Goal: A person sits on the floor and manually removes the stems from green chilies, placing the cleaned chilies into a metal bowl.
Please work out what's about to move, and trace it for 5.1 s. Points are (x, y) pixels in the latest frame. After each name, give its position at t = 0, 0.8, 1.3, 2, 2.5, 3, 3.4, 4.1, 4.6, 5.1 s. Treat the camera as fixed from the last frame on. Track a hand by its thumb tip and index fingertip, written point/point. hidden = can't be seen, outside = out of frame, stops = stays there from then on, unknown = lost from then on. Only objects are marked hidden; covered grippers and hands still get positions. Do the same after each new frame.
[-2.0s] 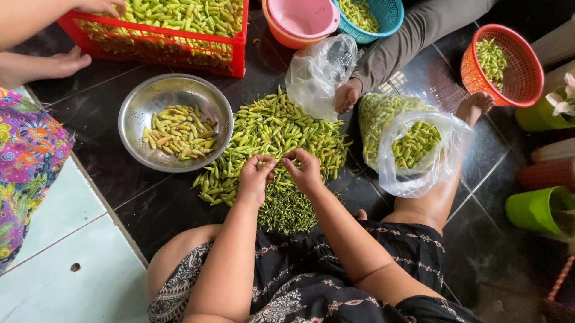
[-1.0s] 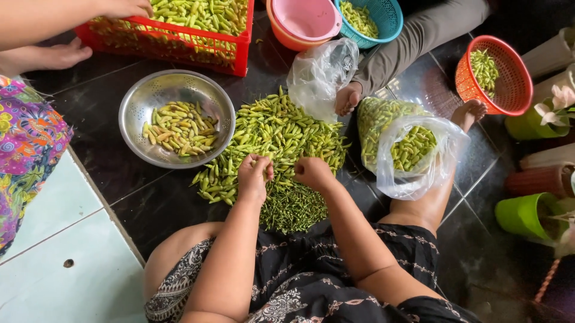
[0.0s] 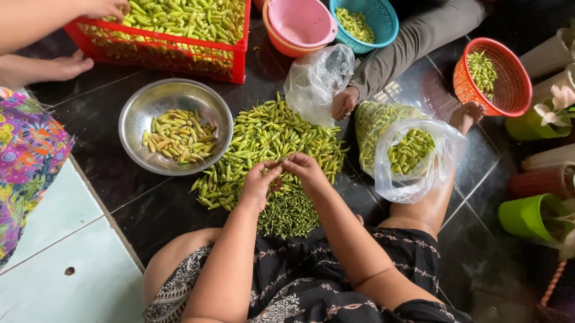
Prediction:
handful of green chilies: (271, 178) (272, 177) (270, 175) (265, 178) (267, 177) (262, 179) (254, 172) (260, 174) (271, 185) (273, 187)
left hand: (282, 168)/(279, 165) (286, 173)/(281, 173) (276, 167)/(277, 162) (265, 164)/(268, 160) (270, 166)/(271, 162) (265, 165)/(263, 161) (253, 162)/(250, 158) (262, 162)/(263, 163) (278, 172)/(275, 174) (279, 170)/(277, 174)
right hand: (281, 163)/(284, 163) (286, 166)/(291, 172) (320, 175)/(319, 157) (258, 106)/(279, 54) (266, 94)/(273, 68) outside (295, 136)/(294, 132) (281, 150)/(284, 147) (286, 180)/(288, 175) (294, 176)/(296, 179)

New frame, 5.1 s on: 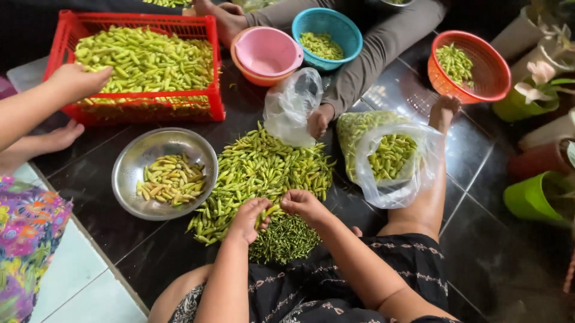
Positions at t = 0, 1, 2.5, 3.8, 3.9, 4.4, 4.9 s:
handful of green chilies: (263, 215) (260, 212) (264, 214) (222, 204) (233, 204) (256, 212) (248, 207)
left hand: (267, 199)/(266, 202) (272, 205)/(268, 207) (281, 207)/(276, 206) (216, 187)/(216, 188) (232, 187)/(231, 189) (270, 202)/(265, 202) (249, 190)/(248, 190)
right hand: (280, 202)/(283, 205) (279, 199)/(283, 203) (281, 205)/(288, 211) (244, 183)/(246, 180) (252, 184)/(254, 182) (266, 196)/(272, 203) (285, 195)/(287, 196)

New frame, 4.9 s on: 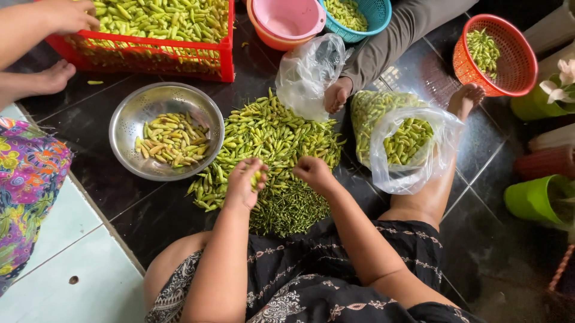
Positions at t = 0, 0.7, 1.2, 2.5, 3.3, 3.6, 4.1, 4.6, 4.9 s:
handful of green chilies: (256, 179) (241, 172) (243, 172) (304, 200) hidden hidden hidden hidden hidden
single green chili: hidden hidden hidden hidden hidden hidden (331, 174) (310, 179) (290, 204)
left hand: (260, 161)/(258, 161) (237, 156)/(235, 152) (235, 155)/(241, 155) (312, 181)/(309, 181) (265, 171)/(271, 169) (212, 201)/(220, 199) (227, 180)/(229, 181) (259, 185)/(253, 181) (292, 209)/(289, 195)
right hand: (295, 170)/(297, 172) (259, 152)/(259, 151) (262, 152)/(263, 150) (323, 218)/(321, 215) (327, 218)/(326, 215) (329, 207)/(328, 203) (331, 177)/(332, 171) (315, 182)/(316, 176) (297, 203)/(297, 203)

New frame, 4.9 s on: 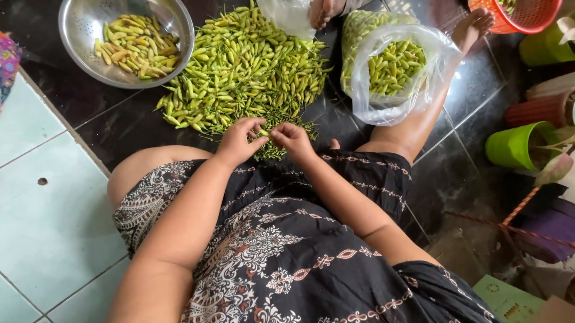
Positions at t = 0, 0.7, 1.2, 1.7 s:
single green chili: (263, 133) (261, 132) (244, 123) (235, 136)
left hand: (265, 138)/(263, 124) (259, 132)/(260, 135) (241, 119)/(243, 117) (241, 128)/(244, 121)
right hand: (272, 133)/(272, 133) (270, 135)/(272, 136) (292, 99)/(292, 93) (292, 63)/(292, 63)

